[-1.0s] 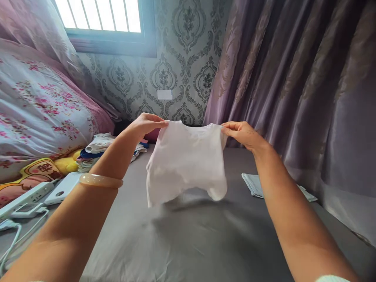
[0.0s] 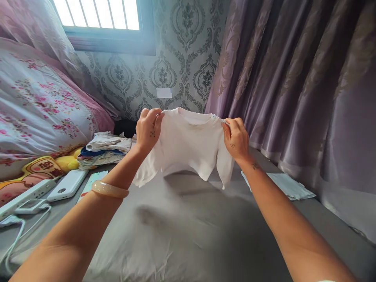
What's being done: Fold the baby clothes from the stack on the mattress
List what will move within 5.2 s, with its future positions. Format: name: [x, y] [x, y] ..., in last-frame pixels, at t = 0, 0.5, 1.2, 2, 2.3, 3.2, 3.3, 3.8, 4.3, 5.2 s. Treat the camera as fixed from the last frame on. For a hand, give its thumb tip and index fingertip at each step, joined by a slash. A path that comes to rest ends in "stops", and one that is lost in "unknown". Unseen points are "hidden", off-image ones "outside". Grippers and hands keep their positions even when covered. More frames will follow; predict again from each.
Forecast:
white long-sleeved baby shirt: [188, 143] [178, 166] [184, 199] [185, 195] [184, 197] [182, 194] [182, 192] [184, 189] stops
left hand: [162, 115]/[163, 114] [132, 115]/[136, 112] [168, 158]/[167, 159] [169, 157]/[167, 159] [170, 159]/[169, 161] [168, 158]/[162, 165] [162, 164]/[156, 170] [144, 184]/[139, 186] [133, 171]/[130, 172] [140, 175]/[137, 177]
right hand: [224, 124]/[221, 122] [231, 128]/[227, 125] [205, 162]/[204, 161] [200, 161]/[200, 162] [201, 162]/[201, 163] [207, 162]/[209, 168] [213, 168]/[215, 173] [219, 192]/[221, 193] [237, 179]/[237, 180] [229, 182]/[228, 185]

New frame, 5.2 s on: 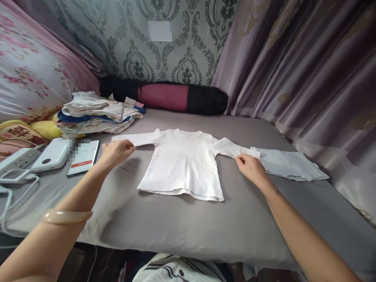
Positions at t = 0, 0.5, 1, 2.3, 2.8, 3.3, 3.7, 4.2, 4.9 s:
left hand: [135, 148]/[133, 149] [150, 180]/[141, 185] [147, 181]/[136, 186] [186, 145]/[182, 139] [184, 136]/[180, 131] [182, 142]/[181, 137] [179, 170]/[180, 157] [171, 184]/[175, 171] [177, 165]/[177, 165]
right hand: [238, 159]/[236, 162] [218, 186]/[222, 192] [219, 187]/[224, 194] [191, 149]/[196, 142] [193, 138]/[200, 133] [191, 145]/[196, 138] [183, 167]/[186, 155] [182, 188]/[181, 174] [216, 160]/[211, 159]

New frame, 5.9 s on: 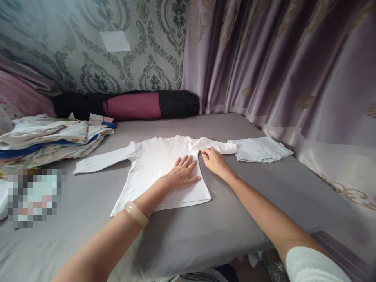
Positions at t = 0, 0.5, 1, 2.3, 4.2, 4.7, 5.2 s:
left hand: [201, 178]/[198, 162] [208, 210]/[206, 187] [216, 156]/[218, 158] [204, 135]/[202, 134] [157, 146]/[153, 141] [154, 149]/[157, 142] unknown
right hand: [204, 154]/[201, 154] [205, 173]/[205, 177] [201, 177]/[206, 184] [201, 177]/[203, 181] [188, 148]/[187, 146] [181, 150]/[182, 146] [164, 152]/[165, 144]

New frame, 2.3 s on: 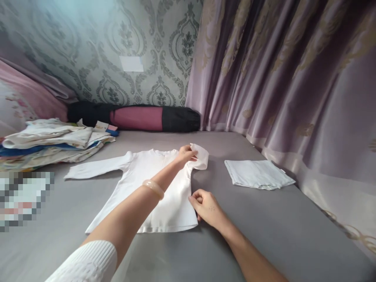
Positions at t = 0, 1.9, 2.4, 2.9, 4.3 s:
left hand: [199, 152]/[198, 152] [151, 158]/[149, 153] [147, 161]/[152, 154] unknown
right hand: [190, 198]/[192, 203] [182, 165]/[182, 161] [174, 165]/[176, 161] [157, 165]/[160, 157] [160, 166]/[164, 158]

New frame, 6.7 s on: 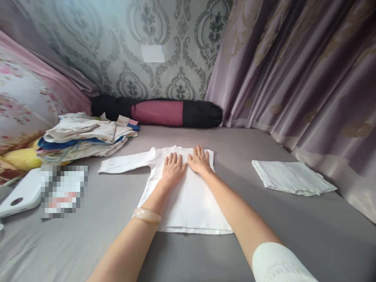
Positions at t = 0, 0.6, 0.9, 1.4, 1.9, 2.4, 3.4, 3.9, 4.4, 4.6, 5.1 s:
left hand: [186, 164]/[181, 156] [174, 168]/[171, 157] [170, 168]/[170, 156] [155, 157]/[154, 153] [141, 157]/[139, 153] [120, 165]/[115, 161] [114, 163]/[111, 161] [93, 151]/[99, 146] [134, 142]/[134, 136] [168, 151]/[165, 142] [186, 171]/[189, 162]
right hand: [190, 154]/[195, 148] [176, 157]/[176, 150] [174, 157]/[175, 150] [168, 156]/[171, 149] [167, 155]/[171, 148] [168, 155]/[171, 148] [164, 155]/[165, 148] [151, 162]/[157, 153] [172, 153]/[169, 149] [186, 153]/[182, 152] [187, 155]/[185, 160]

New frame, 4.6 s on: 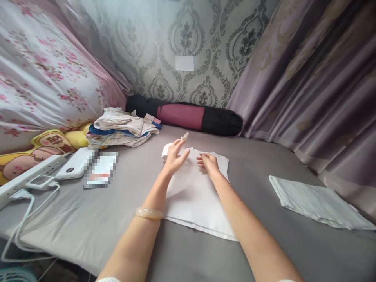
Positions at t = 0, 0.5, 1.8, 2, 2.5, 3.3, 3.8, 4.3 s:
left hand: [188, 151]/[187, 143] [201, 173]/[205, 166] [191, 165]/[186, 159] [193, 164]/[189, 160] [198, 164]/[198, 157] [197, 162]/[197, 155] stops
right hand: [202, 156]/[198, 155] [203, 159]/[201, 162] [219, 166]/[218, 166] [217, 164]/[215, 160] [201, 165]/[200, 157] [201, 164]/[200, 156] [204, 162]/[203, 154] [205, 164]/[205, 155]

